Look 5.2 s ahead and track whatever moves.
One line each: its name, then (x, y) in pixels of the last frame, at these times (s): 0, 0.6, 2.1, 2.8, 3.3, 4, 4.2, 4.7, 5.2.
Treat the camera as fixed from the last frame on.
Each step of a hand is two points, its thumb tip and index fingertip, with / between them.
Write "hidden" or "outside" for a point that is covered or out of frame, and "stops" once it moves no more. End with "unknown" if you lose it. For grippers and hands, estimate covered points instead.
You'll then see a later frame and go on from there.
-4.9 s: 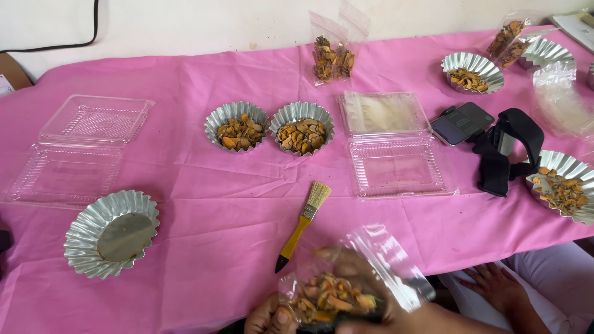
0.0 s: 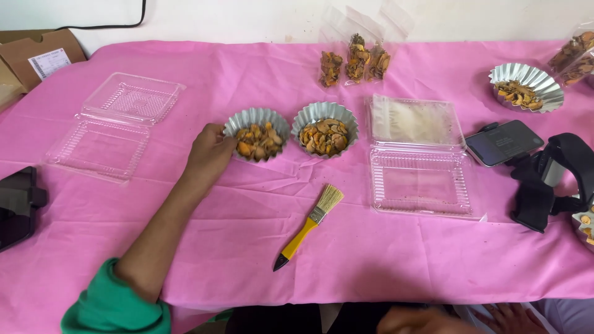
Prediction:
fluted metal tin of dried slices: (256, 135) (255, 163) (253, 166) (253, 166) (253, 166) (253, 166) (253, 166) (255, 168) (268, 196)
empty clear zip bag: hidden (411, 121) (350, 234) outside (329, 323) (323, 332) (405, 231) (419, 123) (412, 128)
left hand: (229, 141)/(232, 135) (224, 162)/(232, 158) (300, 214)/(298, 225) outside unknown
right hand: outside (422, 125)/(431, 93) (377, 233)/(367, 228) outside/(315, 324) outside outside (421, 225)/(401, 229) (428, 102)/(426, 94) (336, 243)/(306, 224)

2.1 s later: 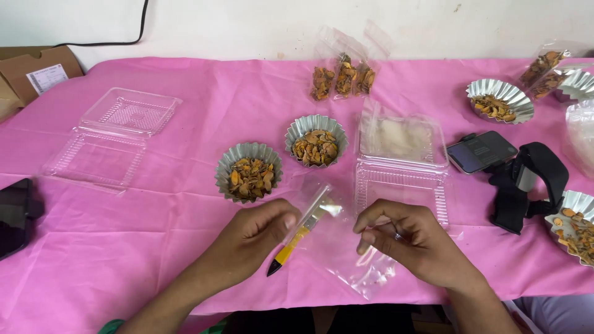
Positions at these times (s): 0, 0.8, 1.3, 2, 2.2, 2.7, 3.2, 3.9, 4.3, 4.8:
fluted metal tin of dried slices: (249, 173) (249, 173) (249, 173) (249, 173) (249, 173) (250, 176) (263, 203) (264, 198) (264, 198) (265, 212)
empty clear zip bag: (342, 237) outside (323, 324) (317, 332) (393, 234) (404, 133) (398, 137) stops
yellow-handled paintbrush: (299, 236) (299, 236) (299, 236) (299, 236) (299, 236) (299, 236) (298, 237) (325, 274) (357, 230) (299, 230)
left hand: (294, 217)/(292, 228) (322, 332)/outside unknown
right hand: (366, 234)/(357, 230) outside/(309, 320) outside (338, 333)/outside (407, 227)/(388, 231) (412, 114)/(410, 107) (328, 246)/(300, 228) (341, 278)/(333, 274) (353, 250)/(341, 233) (299, 234)/(281, 223)

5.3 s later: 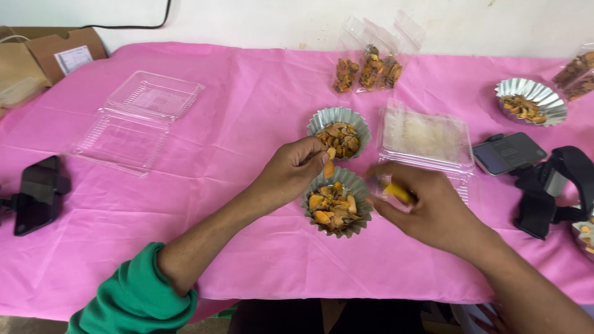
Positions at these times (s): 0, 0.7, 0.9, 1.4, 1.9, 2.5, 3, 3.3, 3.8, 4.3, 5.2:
yellow-handled paintbrush: (395, 190) (367, 177) (362, 183) (413, 164) (397, 183) (387, 190) (409, 174) (363, 176) (384, 174) (380, 183) (370, 201)
dried orange slice: (329, 163) (330, 169) (333, 174) (329, 171) (329, 165) (332, 159) (336, 166) (340, 168) (348, 160) (338, 167) (320, 149)
left hand: (322, 155)/(327, 167) (327, 161)/(334, 171) (327, 169)/(332, 181) (323, 167)/(313, 179) (321, 162)/(326, 174) (322, 162)/(329, 174) (326, 165)/(332, 174) (335, 166)/(340, 178) (336, 167)/(345, 171) (328, 165)/(336, 169) (314, 156)/(320, 159)
right hand: (371, 205)/(364, 178) (331, 196)/(325, 147) (334, 191)/(326, 155) (414, 143)/(381, 154) (376, 169)/(363, 175) (370, 178)/(360, 193) (382, 163)/(365, 159) (334, 186)/(339, 159) (357, 163)/(344, 166) (358, 167)/(343, 166) (364, 194)/(350, 187)

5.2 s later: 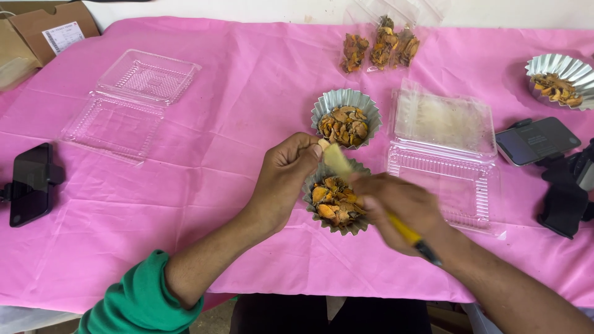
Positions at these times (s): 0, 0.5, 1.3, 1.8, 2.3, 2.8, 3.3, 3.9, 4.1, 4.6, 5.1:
yellow-handled paintbrush: (381, 205) (418, 201) (485, 167) (417, 186) (396, 180) (385, 182) (405, 178) (397, 220) (424, 197) (431, 201) (412, 184)
dried orange slice: (325, 146) (326, 155) (448, 162) (450, 174) (452, 187) (454, 201) stops
dried orange slice: hidden hidden hidden hidden hidden (352, 181) (353, 177) (348, 160) (350, 163) (345, 162) (372, 181)
left hand: (318, 151)/(326, 155) (319, 155)/(327, 159) (326, 182)/(330, 181) (302, 201)/(312, 209) (329, 193)/(318, 203) (352, 175)/(338, 190) (350, 177)/(345, 189) (339, 165)/(347, 170) (340, 166)/(349, 171) (339, 174)/(345, 177) (362, 186)/(376, 163)
right hand: (375, 197)/(359, 189) (381, 195)/(364, 183) (453, 171)/(455, 179) (394, 188)/(394, 192) (366, 193)/(364, 179) (352, 202)/(356, 163) (381, 183)/(382, 145) (384, 202)/(379, 198) (406, 194)/(402, 181) (407, 191)/(390, 190) (378, 184)/(375, 186)

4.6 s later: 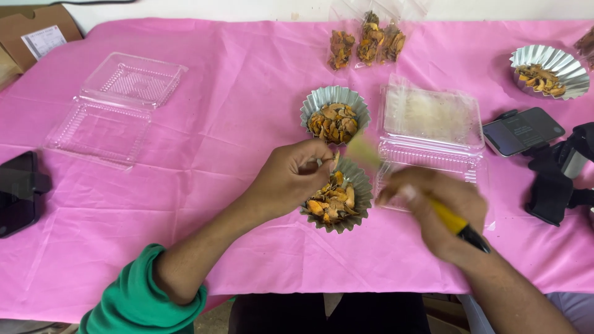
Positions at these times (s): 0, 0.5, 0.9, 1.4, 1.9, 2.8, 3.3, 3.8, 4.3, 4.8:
yellow-handled paintbrush: (420, 197) (402, 180) (396, 181) (428, 180) (431, 196) (462, 170) (416, 181) (413, 220) (407, 224) (400, 189)
dried orange slice: (336, 160) (363, 178) (361, 176) (343, 159) (338, 158) (435, 199) stops
dried orange slice: hidden hidden hidden hidden hidden hidden (340, 174) (345, 168) (352, 176) (359, 186)
left hand: (330, 172)/(336, 175) (352, 183)/(365, 160) (351, 185)/(372, 161) (338, 162)/(351, 151) (333, 161)/(349, 153) (292, 203)/(299, 209) (330, 173)/(326, 185) (338, 166)/(326, 179) (338, 168)/(329, 181) (333, 191)/(338, 196)
right hand: (397, 187)/(380, 187) (368, 180)/(365, 183) (363, 179)/(358, 181) (421, 182)/(420, 163) (424, 185)/(405, 182) (437, 178)/(437, 167) (403, 184)/(397, 158) (408, 230)/(402, 225) (409, 229)/(401, 226) (367, 203)/(374, 183)

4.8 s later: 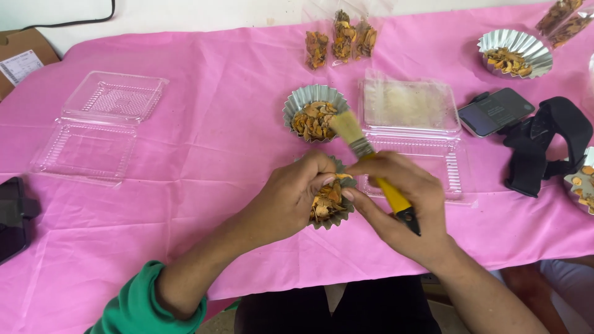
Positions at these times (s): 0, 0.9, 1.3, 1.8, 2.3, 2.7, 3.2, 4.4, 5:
yellow-handled paintbrush: (378, 173) (416, 227) (399, 185) (441, 166) (363, 226) (368, 221) (387, 184) (372, 190) (385, 184)
dried orange slice: (343, 175) (333, 169) (366, 184) (390, 176) stops
dried orange slice: hidden hidden hidden hidden (319, 168) (322, 166) (339, 178) hidden hidden
left hand: (318, 183)/(323, 187) (325, 165)/(317, 179) (343, 188)/(341, 196) (288, 205)/(304, 211) (317, 164)/(321, 170) (321, 164)/(320, 174) (336, 179)/(335, 185) (329, 219)/(306, 231) (343, 175)/(338, 188)
right hand: (349, 190)/(353, 170) (401, 218)/(386, 218) (370, 189)/(368, 183) (427, 163)/(416, 160) (362, 227)/(355, 222) (373, 222)/(365, 211) (344, 183)/(345, 172) (348, 217)/(334, 210) (332, 208)/(345, 169)

